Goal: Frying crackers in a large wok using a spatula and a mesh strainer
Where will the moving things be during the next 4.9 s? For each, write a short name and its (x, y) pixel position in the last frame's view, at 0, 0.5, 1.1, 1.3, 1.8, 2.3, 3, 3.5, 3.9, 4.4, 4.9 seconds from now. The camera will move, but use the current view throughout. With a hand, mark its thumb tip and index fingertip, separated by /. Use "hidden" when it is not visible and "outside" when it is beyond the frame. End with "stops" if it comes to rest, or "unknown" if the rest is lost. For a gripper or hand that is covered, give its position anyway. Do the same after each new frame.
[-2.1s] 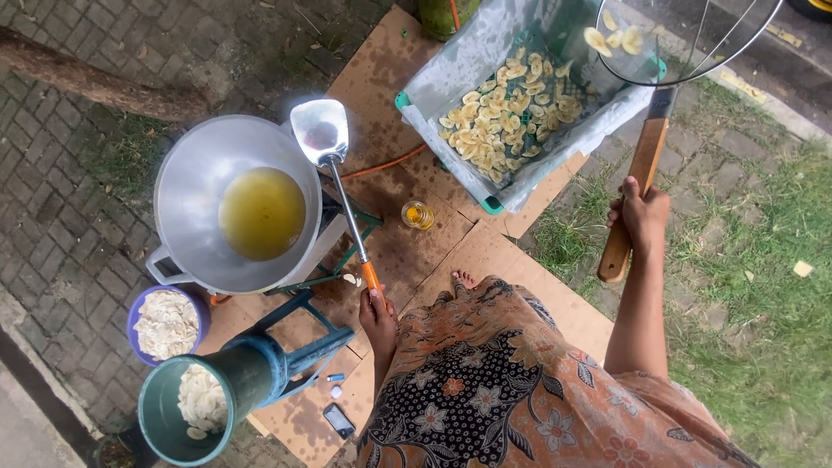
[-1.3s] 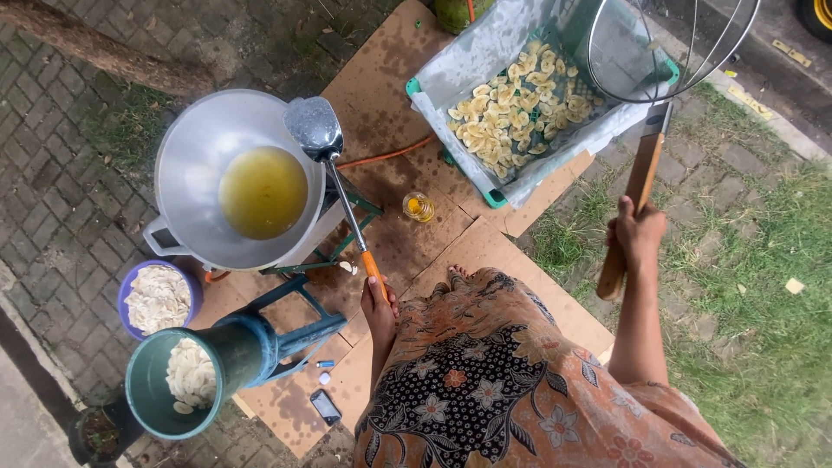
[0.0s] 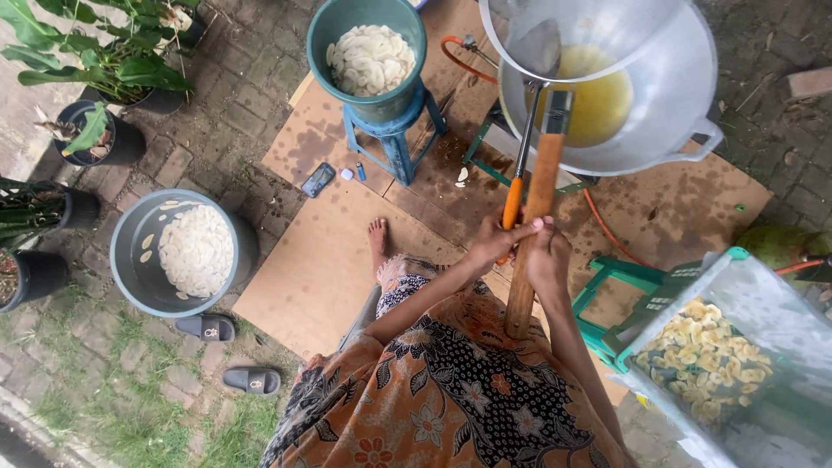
metal spatula with orange handle: (525, 140) (341, 56) (218, 60) (223, 69) (221, 80) (221, 81) (225, 82) (225, 81) (226, 80) (228, 84) (216, 77)
mesh strainer with wooden handle: (559, 104) (344, 11) (220, 36) (225, 48) (223, 56) (226, 55) (229, 56) (230, 57) (230, 54) (233, 59) (221, 50)
left hand: (538, 225)/(526, 218) (364, 108)/(361, 109) (257, 112)/(251, 115) (258, 117)/(253, 120) (250, 128)/(249, 128) (250, 130)/(248, 128) (251, 129)/(250, 129) (252, 130)/(249, 132) (251, 127)/(250, 129) (253, 133)/(252, 131) (241, 131)/(236, 135)
right hand: (540, 219)/(516, 230) (390, 110)/(378, 127) (343, 88)/(347, 48) (356, 105)/(359, 77) (367, 104)/(368, 104) (362, 94)/(397, 72) (365, 103)/(376, 109) (343, 109)/(370, 95) (347, 93)/(371, 95) (345, 109)/(367, 105) (362, 83)/(365, 87)

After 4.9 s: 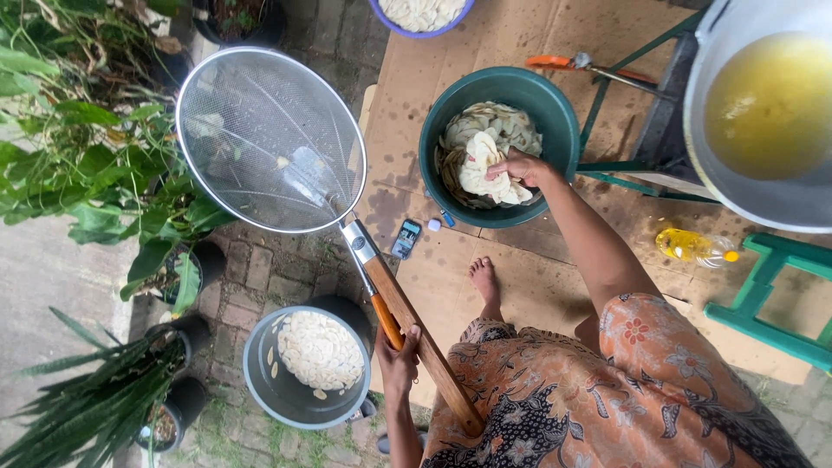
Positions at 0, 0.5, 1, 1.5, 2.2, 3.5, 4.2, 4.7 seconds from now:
metal spatula with orange handle: (360, 266) (354, 253) (359, 245) (364, 242) (436, 248) (597, 309) (647, 292) (697, 325)
mesh strainer with wooden handle: (352, 231) (350, 220) (356, 208) (365, 206) (439, 207) (647, 285) (687, 245) (746, 295)
handful of raw cracker slices: (491, 169) (487, 133) (473, 138) (487, 172) (724, 150) (790, 103) stops
left hand: (417, 327)/(408, 327) (413, 325)/(404, 320) (416, 313)/(406, 299) (420, 318)/(390, 298) (479, 327)/(466, 315) (582, 385)/(577, 374) (599, 393)/(596, 358) (633, 436)/(618, 389)
right hand: (484, 175)/(484, 173) (489, 158)/(480, 127) (487, 160)/(481, 136) (494, 176)/(490, 173) (724, 146)/(760, 113) (602, 411)/(591, 390) (620, 357)/(613, 341) (620, 354)/(614, 344)

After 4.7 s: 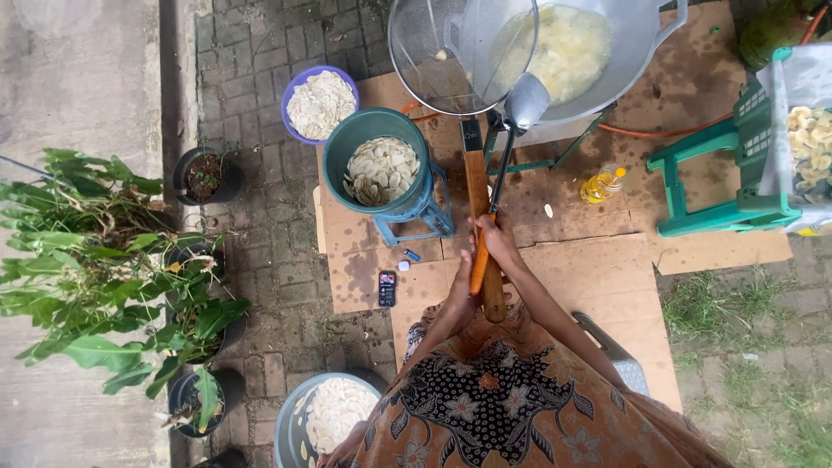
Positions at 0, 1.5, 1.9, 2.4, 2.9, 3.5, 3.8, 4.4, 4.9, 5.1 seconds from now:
metal spatula with orange handle: (501, 175) (571, 110) (569, 118) (597, 104) (577, 80) (572, 62) (568, 65) (567, 68) (571, 76) (568, 79)
mesh strainer with wooden handle: (471, 127) (491, 113) (514, 110) (528, 82) (521, 85) (489, 90) (479, 93) (455, 101) (460, 108) (473, 109)
left hand: (465, 241)/(481, 242) (478, 227)/(471, 231) (498, 219)/(494, 224) (542, 191)/(541, 200) (549, 192)/(550, 200) (520, 201)/(522, 210) (506, 201)/(506, 209) (473, 210)/(473, 214) (479, 216)/(479, 219) (494, 215)/(495, 218)
right hand: (472, 219)/(470, 219) (574, 166)/(581, 163) (579, 170)/(584, 181) (620, 145)/(627, 154) (592, 117)/(600, 123) (584, 103)/(594, 107) (584, 103)/(593, 106) (580, 107)/(589, 113) (585, 110)/(595, 114) (587, 107)/(596, 112)

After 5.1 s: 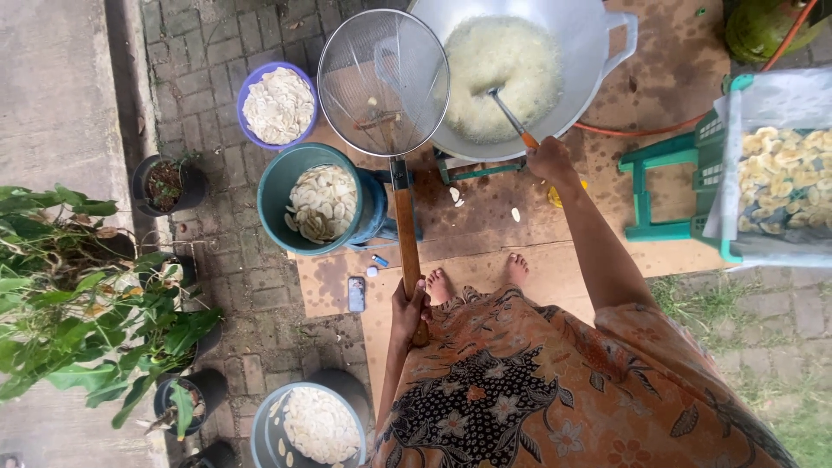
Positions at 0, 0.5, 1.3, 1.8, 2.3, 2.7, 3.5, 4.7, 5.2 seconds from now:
metal spatula with orange handle: (510, 116) (523, 96) (528, 110) (521, 100) (518, 111) (513, 102) (532, 88) (527, 93) (570, 140)
mesh strainer with wooden handle: (398, 166) (425, 164) (428, 164) (427, 162) (416, 166) (417, 165) (422, 166) (431, 168) (428, 170)
left hand: (419, 280)/(423, 279) (456, 264)/(464, 267) (465, 263)/(456, 251) (472, 255)/(464, 256) (455, 265)/(450, 265) (456, 264)/(451, 263) (461, 263)/(456, 262) (472, 263)/(465, 261) (468, 264)/(463, 263)
right hand: (528, 148)/(539, 151) (543, 136)/(554, 137) (560, 135)/(572, 134) (542, 139)/(552, 141) (538, 144)/(550, 144) (531, 143)/(544, 141) (555, 134)/(561, 140) (542, 129)/(547, 141) (609, 169)/(619, 179)

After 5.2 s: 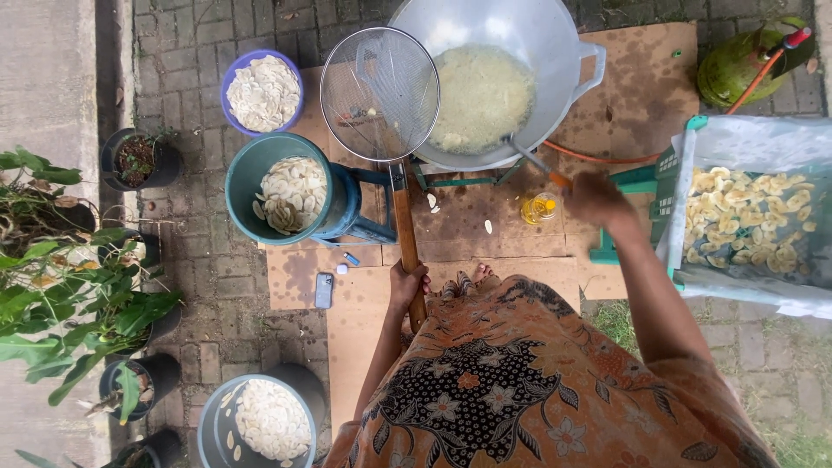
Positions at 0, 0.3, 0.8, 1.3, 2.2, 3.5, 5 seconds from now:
metal spatula with orange handle: (530, 157) (498, 155) (510, 116) (519, 163) (535, 158) (502, 143) (497, 141)
left hand: (427, 268)/(422, 266) (428, 268)/(423, 267) (431, 271)/(427, 268) (437, 268)/(433, 266) (434, 269)/(429, 268) (413, 278)/(410, 276) (410, 280)/(407, 276)
right hand: (564, 188)/(573, 198) (515, 203)/(526, 202) (536, 148)/(535, 167) (538, 204)/(550, 203) (559, 197)/(577, 194) (518, 182)/(520, 196) (508, 186)/(516, 191)

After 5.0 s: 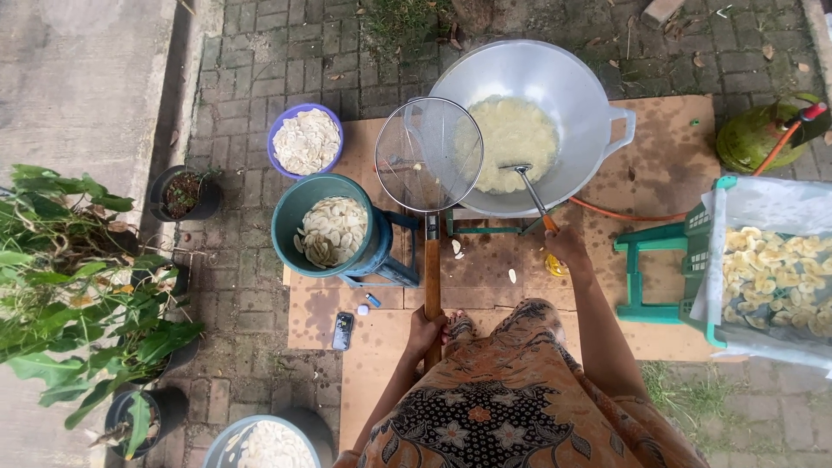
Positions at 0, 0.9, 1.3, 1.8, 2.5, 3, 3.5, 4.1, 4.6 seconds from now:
metal spatula with orange handle: (533, 192) (534, 191) (540, 192) (538, 194) (539, 188) (541, 185) (544, 186) (565, 216) (544, 216)
left hand: (445, 320)/(442, 316) (445, 320)/(442, 317) (453, 319)/(448, 316) (448, 317)/(443, 315) (456, 313)/(451, 310) stops
right hand: (544, 234)/(550, 240) (544, 232)/(553, 235) (557, 233)/(566, 236) (560, 236)/(560, 236) (557, 232)/(563, 234) (561, 224)/(563, 231) (567, 228)/(572, 235) (597, 258)/(595, 245) (565, 260)/(572, 257)

